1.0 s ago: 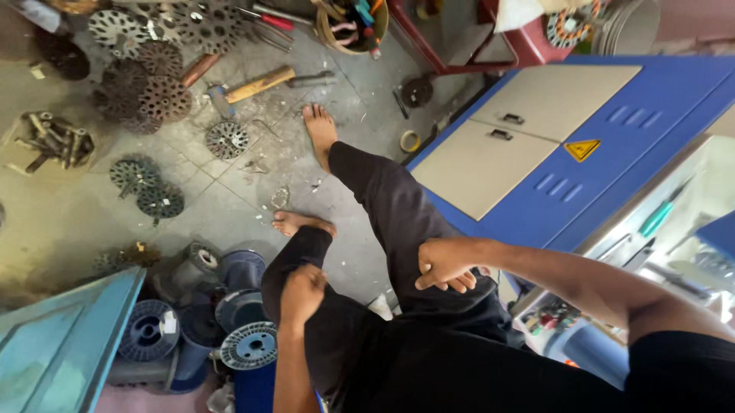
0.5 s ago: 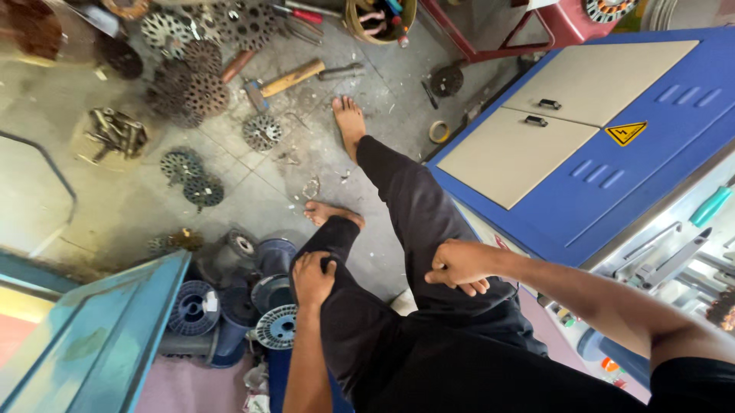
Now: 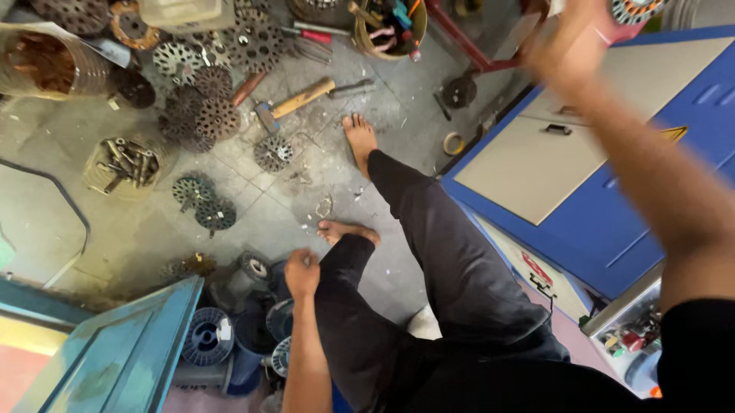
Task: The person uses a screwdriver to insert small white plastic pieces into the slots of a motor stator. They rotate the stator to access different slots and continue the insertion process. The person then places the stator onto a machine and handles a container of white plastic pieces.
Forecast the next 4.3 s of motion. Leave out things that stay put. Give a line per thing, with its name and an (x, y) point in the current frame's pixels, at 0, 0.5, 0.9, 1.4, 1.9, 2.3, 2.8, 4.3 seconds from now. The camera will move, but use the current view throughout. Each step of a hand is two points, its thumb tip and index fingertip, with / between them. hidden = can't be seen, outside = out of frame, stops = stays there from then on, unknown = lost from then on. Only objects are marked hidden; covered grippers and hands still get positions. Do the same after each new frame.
translucent plastic container labeled 12-BS: hidden hidden outside outside outside (392, 167) (368, 314) outside
left hand: (314, 251)/(310, 249) (423, 12)/(420, 17) outside outside outside (347, 198)/(370, 181) (318, 277)/(321, 257) outside

